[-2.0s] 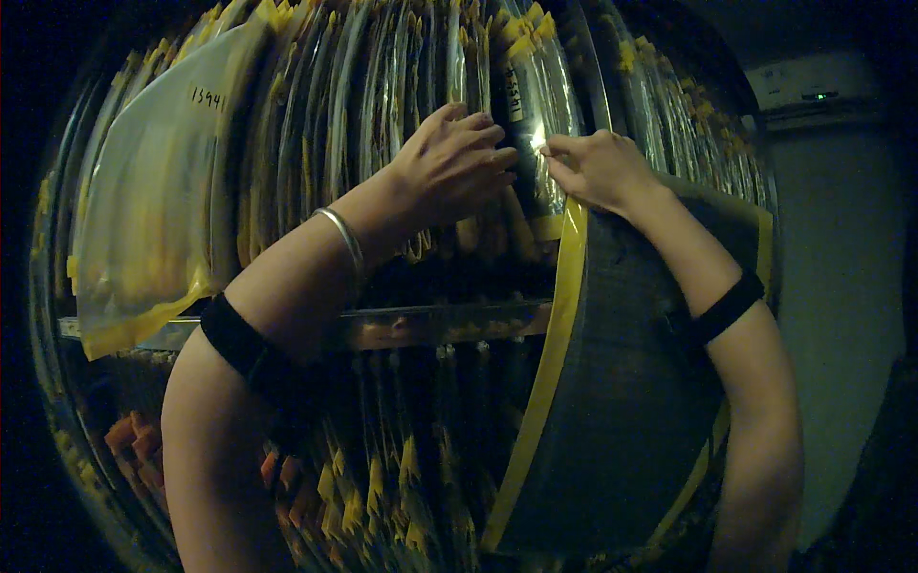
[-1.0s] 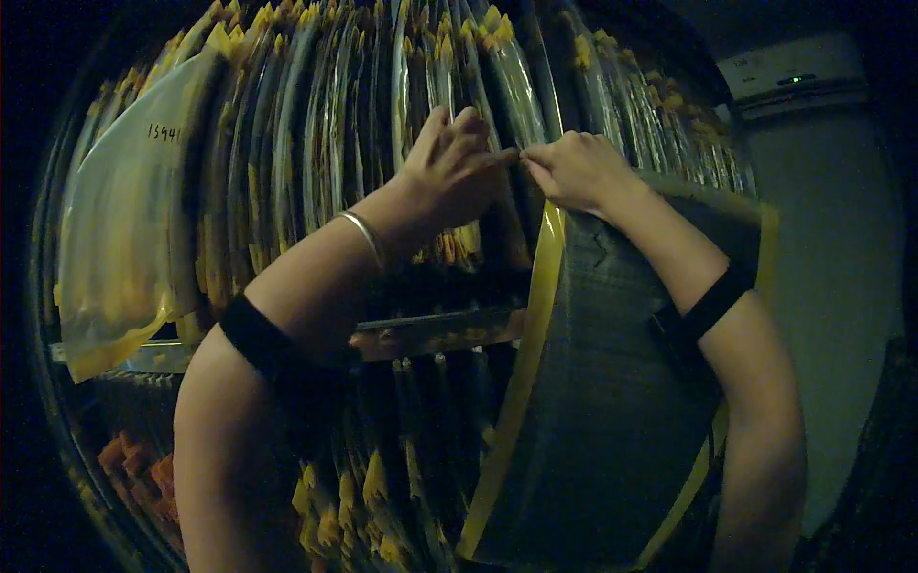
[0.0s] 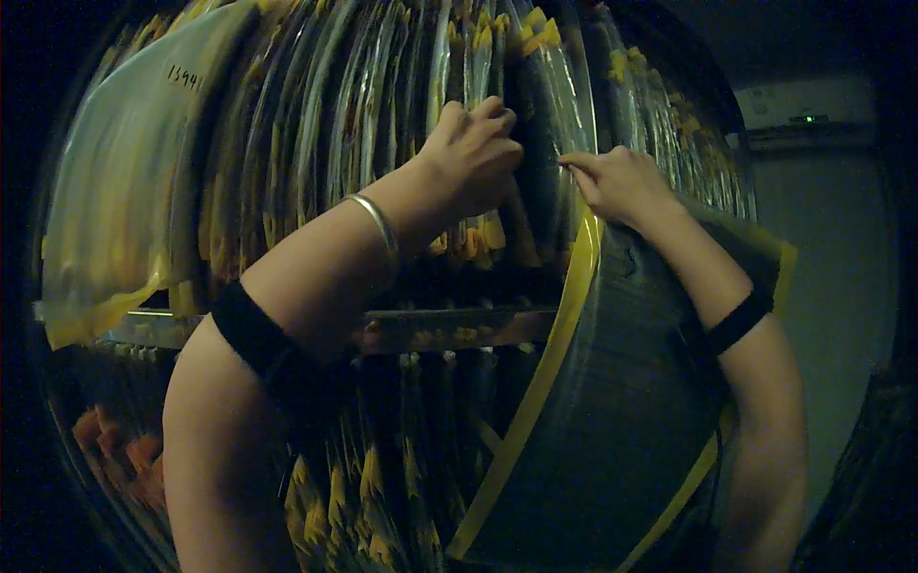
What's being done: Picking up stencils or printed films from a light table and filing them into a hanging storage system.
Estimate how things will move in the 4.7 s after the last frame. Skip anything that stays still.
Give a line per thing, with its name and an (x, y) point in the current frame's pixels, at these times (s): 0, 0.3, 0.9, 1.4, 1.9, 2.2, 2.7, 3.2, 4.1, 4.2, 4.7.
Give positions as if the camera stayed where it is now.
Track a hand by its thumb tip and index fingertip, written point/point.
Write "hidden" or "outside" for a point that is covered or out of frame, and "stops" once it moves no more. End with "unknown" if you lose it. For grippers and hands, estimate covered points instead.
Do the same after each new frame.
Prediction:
left hand: (501, 177)/(500, 163) (505, 174)/(500, 163) (506, 177)/(509, 163) (502, 181)/(509, 163) (512, 173)/(515, 151) (504, 169)/(500, 153) (510, 167)/(502, 152) (511, 128)/(515, 106) (502, 105)/(491, 78) (502, 106)/(492, 77) (499, 115)/(511, 83)
right hand: (577, 169)/(567, 159) (578, 169)/(568, 158) (567, 162)/(557, 153) (564, 155)/(534, 134) (580, 158)/(558, 139) (576, 156)/(552, 138) (577, 157)/(553, 137) (561, 160)/(541, 137) (555, 173)/(534, 149) (553, 175)/(533, 151) (557, 177)/(542, 149)

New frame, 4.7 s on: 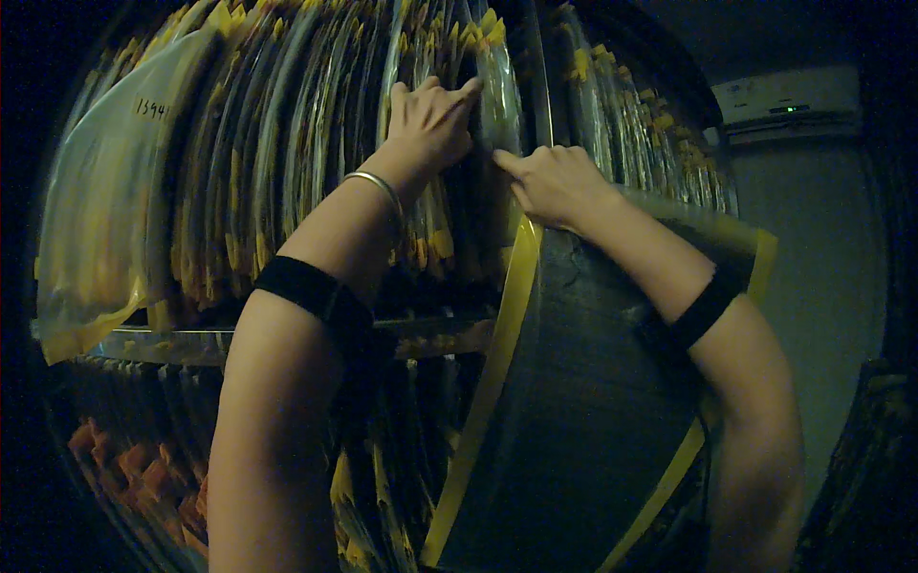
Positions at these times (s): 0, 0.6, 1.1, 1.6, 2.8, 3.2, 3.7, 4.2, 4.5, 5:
dark film sleeve with yellow tape edges: (591, 393) (596, 392) (596, 391) (599, 390) (592, 386) (603, 387) (615, 392) (609, 386) (608, 387) (610, 396)
left hand: (456, 124)/(467, 91) (462, 108)/(467, 77) (467, 120)/(463, 78) (466, 148)/(455, 123) (451, 102)/(482, 55) (444, 65)/(467, 39) (460, 60)/(474, 47) (452, 65)/(462, 51) (453, 66)/(470, 59) (466, 74)/(478, 62)
right hand: (516, 182)/(501, 155) (525, 179)/(517, 159) (524, 183)/(506, 160) (531, 184)/(511, 158) (522, 186)/(503, 163) (521, 198)/(502, 167) (530, 202)/(508, 169) stops

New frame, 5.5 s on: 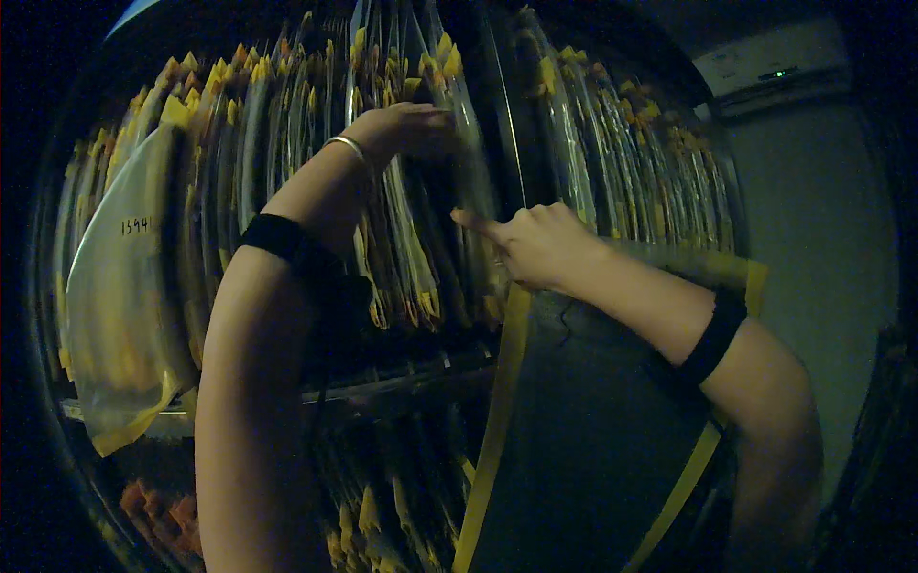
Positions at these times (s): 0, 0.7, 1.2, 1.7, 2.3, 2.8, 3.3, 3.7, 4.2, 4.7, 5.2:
dark film sleeve with yellow tape edges: (602, 423) (539, 401) (464, 438) (769, 476) (789, 65) (683, 92) (663, 92) (606, 81) (458, 156) (448, 179) hidden
left hand: (430, 139)/(436, 133) (466, 262)/(460, 255) (470, 269)/(460, 258) (441, 175)/(443, 167) (446, 206)/(436, 174) (433, 189)/(444, 168) (436, 178)/(434, 160) (431, 198)/(432, 186) (420, 207)/(424, 188) (410, 206)/(418, 194) (429, 358)/(425, 333)
right hand: (501, 248)/(457, 208) (458, 178)/(461, 146) (609, 385)/(614, 373) (819, 376)/(829, 361) unknown

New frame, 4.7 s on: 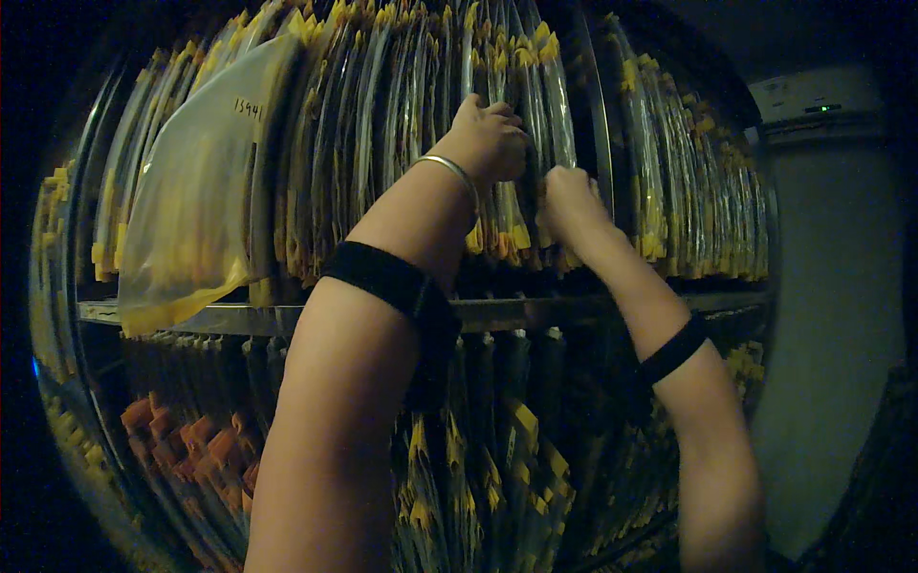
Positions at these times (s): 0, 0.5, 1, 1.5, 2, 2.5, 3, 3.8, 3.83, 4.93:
left hand: (504, 161)/(510, 154) (537, 269)/(534, 249) outside unknown
right hand: (547, 208)/(548, 200) (613, 375)/(613, 347) outside unknown

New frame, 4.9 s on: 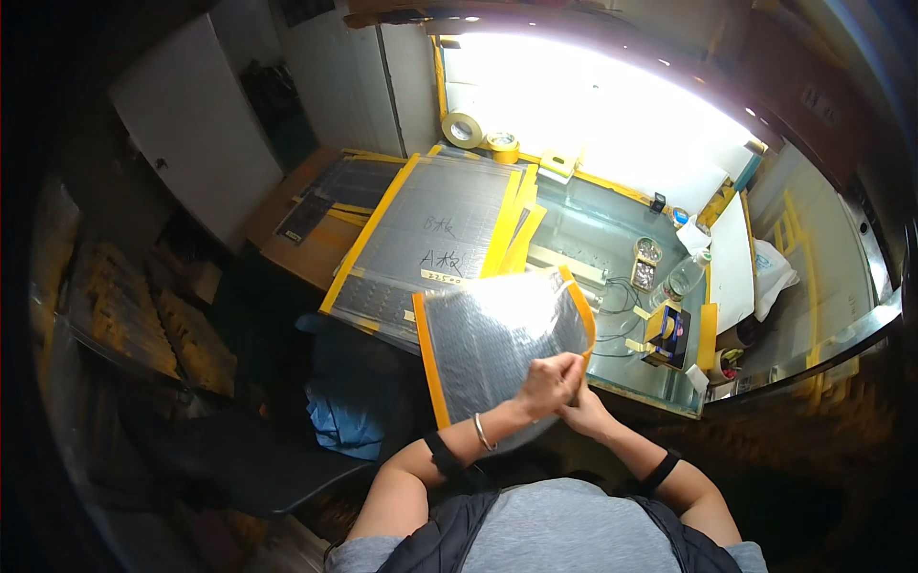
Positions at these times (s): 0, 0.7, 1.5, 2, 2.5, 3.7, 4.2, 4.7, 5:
film sleeve with orange tape edges, labeled 9494: (499, 348) (709, 474) hidden hidden hidden hidden hidden hidden hidden
left hand: (580, 362)/(578, 362) (727, 472)/(724, 465) unknown
right hand: (549, 404)/(570, 364) (741, 480)/(742, 475) unknown

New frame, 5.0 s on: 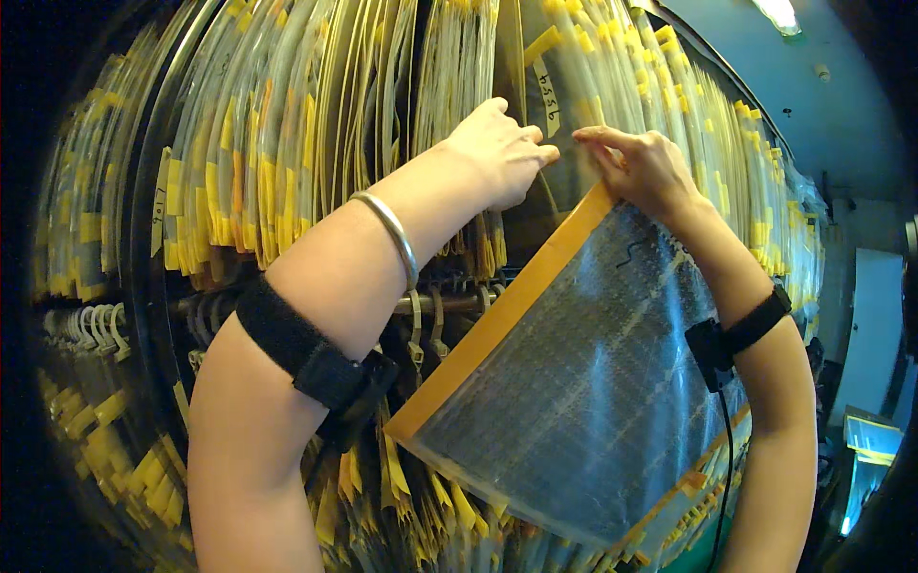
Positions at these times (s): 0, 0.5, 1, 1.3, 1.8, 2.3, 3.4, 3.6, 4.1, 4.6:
film sleeve with orange tape edges, labeled 9494: (588, 372) (581, 370) (569, 369) (578, 372) (585, 364) stops
left hand: (504, 177)/(537, 156) (485, 106)/(509, 75) (470, 98)/(467, 40) (454, 106)/(466, 89) (512, 109)/(491, 59) (493, 114)/(498, 58) (469, 117)/(477, 95) stops
right hand: (592, 146)/(580, 136) (569, 142)/(557, 133) (520, 133)/(485, 93) (546, 128)/(535, 109) (522, 136)/(553, 114) (532, 133)/(545, 110) (542, 133)/(551, 115) stops

